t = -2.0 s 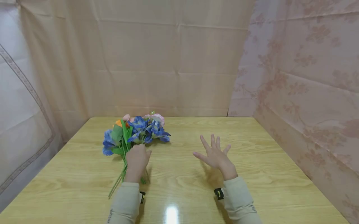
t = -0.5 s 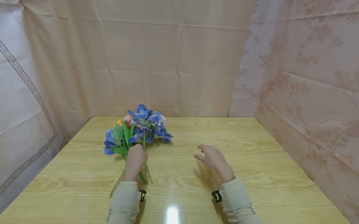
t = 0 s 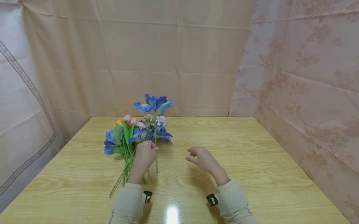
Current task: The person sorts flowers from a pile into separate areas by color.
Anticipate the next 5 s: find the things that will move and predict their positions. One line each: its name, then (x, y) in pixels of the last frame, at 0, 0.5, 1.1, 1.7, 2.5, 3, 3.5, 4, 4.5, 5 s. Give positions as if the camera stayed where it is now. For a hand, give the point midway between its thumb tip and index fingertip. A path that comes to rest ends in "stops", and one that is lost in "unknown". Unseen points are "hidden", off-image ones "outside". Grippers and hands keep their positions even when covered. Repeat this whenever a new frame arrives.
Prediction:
blue iris flower: (154, 106) (169, 106) (169, 106) (193, 102) (237, 117) (241, 124) stops
left hand: (158, 149) (170, 152) (174, 152) (174, 153) (172, 159) (173, 161) (173, 162) (173, 162) (167, 160) (142, 154)
right hand: (187, 154) (175, 160) (174, 162) (198, 152) (254, 147) (256, 149) (257, 150) (243, 147) (224, 144) (217, 148)

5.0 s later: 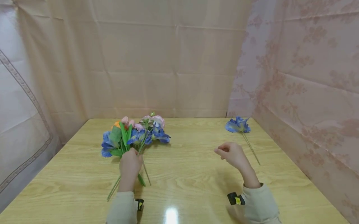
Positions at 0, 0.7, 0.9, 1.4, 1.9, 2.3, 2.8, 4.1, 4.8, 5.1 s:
pink tulip with green leaves: (125, 137) (125, 137) (124, 137) (123, 138) (125, 135) (129, 130) (150, 123) (177, 127) (192, 123) (206, 125)
left hand: (140, 156) (133, 163) (131, 161) (129, 164) (124, 162) (130, 158) (149, 153) (177, 159) (177, 162) (178, 164)
right hand: (216, 149) (213, 152) (212, 153) (211, 155) (209, 156) (206, 158) (195, 164) (177, 173) (198, 163) (212, 159)

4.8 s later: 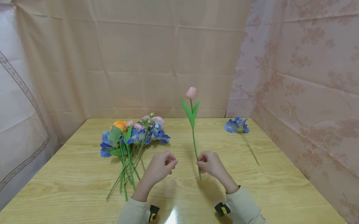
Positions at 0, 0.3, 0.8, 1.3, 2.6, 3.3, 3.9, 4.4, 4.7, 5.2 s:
pink tulip with green leaves: (192, 124) (206, 125) (220, 135) (222, 138) stops
left hand: (177, 162) (178, 164) (178, 166) (178, 168) (176, 170) (165, 162) (141, 156) (136, 158) stops
right hand: (198, 163) (212, 159) (226, 160) (229, 160) (224, 161) (214, 161) (209, 163) (207, 165) stops

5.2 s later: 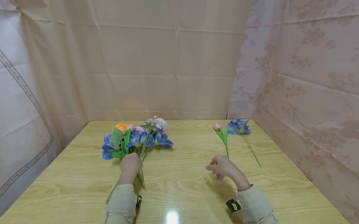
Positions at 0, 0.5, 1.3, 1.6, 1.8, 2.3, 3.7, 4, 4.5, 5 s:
pale pink ranunculus sprig: (154, 128) (152, 126) (151, 119) (153, 111) (153, 107) (166, 103) (177, 104) (177, 106) (188, 116) (199, 125)
left hand: (137, 163) (138, 163) (145, 161) (150, 157) (153, 156) (164, 158) (184, 163) (186, 164) (187, 164) (187, 166)
right hand: (208, 167) (208, 169) (207, 171) (205, 173) (202, 174) (196, 178) (182, 175) (183, 176) (193, 174) (206, 175)

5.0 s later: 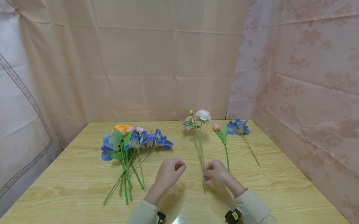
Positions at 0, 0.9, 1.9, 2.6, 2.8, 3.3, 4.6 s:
pale pink ranunculus sprig: (197, 126) (199, 132) (201, 135) stops
left hand: (186, 167) (187, 170) (188, 173) (186, 173) (183, 169) (156, 157) (142, 169)
right hand: (205, 175) (215, 178) (214, 180) (211, 177) (209, 176) (206, 176) (205, 178)

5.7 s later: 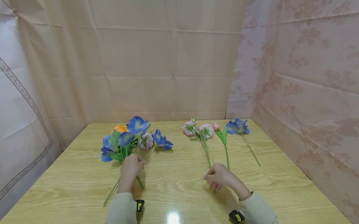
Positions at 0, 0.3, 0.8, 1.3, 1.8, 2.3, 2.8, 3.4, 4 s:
blue iris flower: (135, 132) (143, 127) (157, 125) (166, 125) (168, 124) (179, 119) (211, 110) (235, 111) (238, 117)
left hand: (144, 163) (151, 162) (166, 163) (176, 165) (180, 164) (180, 165) (180, 167) (180, 171) (181, 174)
right hand: (205, 179) (202, 176) (191, 178) (180, 178) (180, 179) (188, 174) (210, 156) (236, 151) (246, 152)

